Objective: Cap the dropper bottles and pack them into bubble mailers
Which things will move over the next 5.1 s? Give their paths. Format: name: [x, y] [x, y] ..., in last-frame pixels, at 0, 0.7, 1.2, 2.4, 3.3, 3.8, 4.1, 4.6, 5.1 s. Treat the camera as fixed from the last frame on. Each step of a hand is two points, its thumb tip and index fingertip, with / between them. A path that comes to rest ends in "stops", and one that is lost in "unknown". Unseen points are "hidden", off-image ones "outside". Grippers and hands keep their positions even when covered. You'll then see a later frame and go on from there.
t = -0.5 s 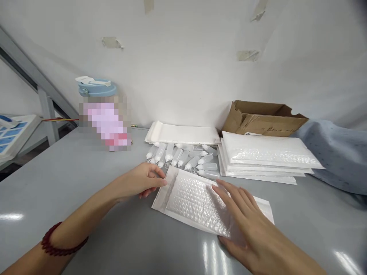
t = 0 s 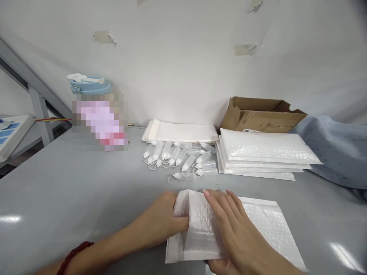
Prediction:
white bubble mailer: [232, 229] [245, 215] [246, 214] [248, 217] [240, 231] [241, 233] [244, 231] [242, 225] [236, 220]
small translucent dropper bottle: [183, 176] [183, 181] [182, 193] hidden hidden hidden hidden hidden hidden
small translucent dropper bottle: [189, 163] [189, 163] [189, 163] [182, 169] hidden hidden hidden hidden hidden
small translucent dropper bottle: [149, 150] [149, 150] [149, 150] [149, 150] [149, 150] [149, 150] [149, 150] [150, 152] [184, 208]
left hand: [193, 218]/[194, 220] [173, 184]/[170, 189] [177, 196]/[173, 204] [171, 170]/[168, 175] [194, 212]/[202, 222] [194, 229]/[197, 256] [180, 199]/[187, 204] [158, 155]/[156, 155] [182, 208]/[188, 210]
right hand: [223, 248]/[203, 194] [234, 219]/[215, 189] [229, 217]/[212, 187] [231, 217]/[213, 184] [220, 242]/[198, 200] [223, 248]/[195, 205] [225, 241]/[201, 199] [240, 240]/[214, 190] [231, 232]/[207, 189]

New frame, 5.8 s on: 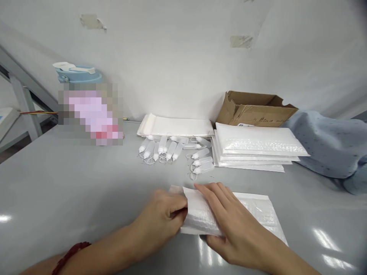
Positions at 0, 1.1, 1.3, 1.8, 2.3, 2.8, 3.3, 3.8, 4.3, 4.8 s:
white bubble mailer: [228, 216] [225, 201] [230, 202] [236, 202] [252, 217] [268, 192] [278, 191] [277, 190] [269, 186] [269, 186]
left hand: [183, 209]/[179, 224] [176, 184]/[180, 183] [184, 187]/[183, 197] [180, 202]/[193, 199] [194, 211]/[207, 206] [229, 197]/[230, 210] [232, 194]/[233, 203] [185, 137]/[186, 141] [190, 134]/[189, 129] [190, 134]/[190, 128]
right hand: [216, 230]/[194, 188] [200, 213]/[190, 193] [206, 210]/[193, 191] [208, 213]/[193, 196] [230, 233]/[207, 215] [234, 198]/[234, 209] [238, 195]/[236, 199] [238, 200]/[241, 207] [240, 199]/[235, 207] [234, 196]/[231, 206]

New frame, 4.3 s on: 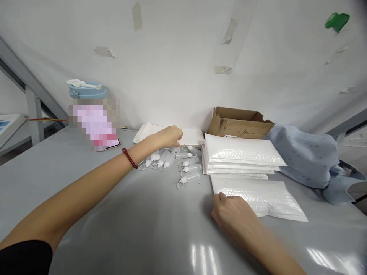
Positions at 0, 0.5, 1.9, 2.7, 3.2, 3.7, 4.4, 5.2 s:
white bubble mailer: [169, 135] [170, 135] [192, 207] [216, 227] [225, 215] [222, 215] [223, 225] [225, 220]
small translucent dropper bottle: [190, 177] [190, 177] [190, 177] [190, 177] [184, 179] [173, 193] hidden hidden
left hand: [182, 143]/[182, 138] [182, 143]/[182, 137] [159, 189]/[162, 186] [175, 213]/[165, 216] [174, 193]/[184, 187] [161, 186]/[161, 194] [173, 179]/[183, 176] [172, 183]/[186, 181]
right hand: [225, 205]/[220, 214] [219, 203]/[216, 212] [211, 194]/[210, 175] [203, 237]/[187, 198] [219, 224]/[201, 193] [213, 225]/[195, 187] [209, 235]/[191, 193] [213, 228]/[196, 189]

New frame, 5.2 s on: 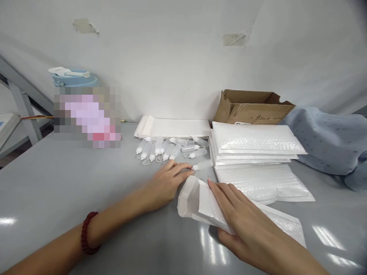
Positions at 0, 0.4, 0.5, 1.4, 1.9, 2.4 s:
white bubble mailer: [241, 215] [241, 214] [240, 214] [233, 215] [233, 219] [242, 222]
small translucent dropper bottle: [202, 165] [197, 163] [198, 163] [185, 206] hidden hidden
left hand: [179, 178]/[194, 174] [182, 179]/[187, 171] [185, 182]/[191, 171] [181, 202]/[182, 209] [172, 183]/[183, 192] [188, 176]/[190, 162]
right hand: [226, 223]/[206, 183] [227, 221]/[207, 182] [228, 222]/[206, 183] [219, 227]/[200, 182] [217, 229]/[201, 183] [222, 229]/[203, 186]

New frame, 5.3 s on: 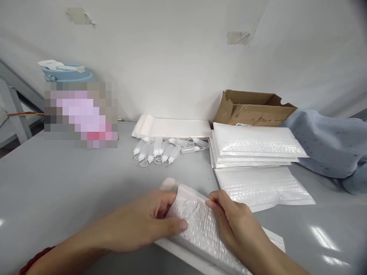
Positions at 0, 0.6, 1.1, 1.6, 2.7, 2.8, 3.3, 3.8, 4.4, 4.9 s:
white bubble mailer: [215, 233] [220, 221] [221, 220] [219, 224] [280, 191] [281, 191] [273, 189] [272, 185] stops
white bubble mailer: [172, 128] [172, 128] [172, 128] [172, 128] [172, 128] [172, 128] [172, 128] [172, 128] [172, 127] [174, 115]
right hand: [212, 199]/[210, 208] [198, 237]/[180, 210] [197, 238]/[183, 205] [203, 254]/[181, 209] unknown

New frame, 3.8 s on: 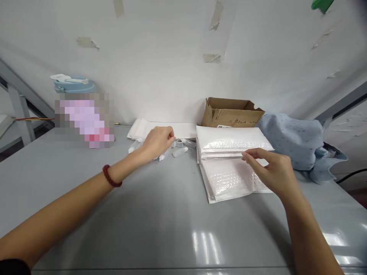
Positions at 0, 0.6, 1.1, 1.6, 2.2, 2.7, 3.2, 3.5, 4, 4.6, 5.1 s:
white bubble mailer: [166, 128] [163, 130] [164, 120] [182, 180] [174, 194] [187, 209] [185, 202] stops
small translucent dropper bottle: [149, 146] [149, 146] [149, 146] [149, 146] [149, 146] [149, 146] [149, 146] [150, 147] [148, 175] hidden hidden
left hand: [179, 141]/[177, 142] [176, 136]/[176, 131] [170, 125]/[169, 119] [163, 189]/[172, 187] [148, 179]/[155, 176] [159, 203]/[161, 202] [153, 166]/[152, 168] [154, 162]/[155, 154] [138, 175]/[140, 183] [131, 151]/[130, 148] [121, 146]/[119, 150]
right hand: [245, 155]/[243, 158] [247, 153]/[246, 161] [245, 153]/[245, 161] [216, 166]/[210, 159] [194, 203]/[191, 174] [188, 225]/[176, 182] [189, 214]/[182, 185] [189, 213]/[182, 185] [187, 213]/[182, 185] [188, 210]/[185, 181] [187, 209]/[182, 183]

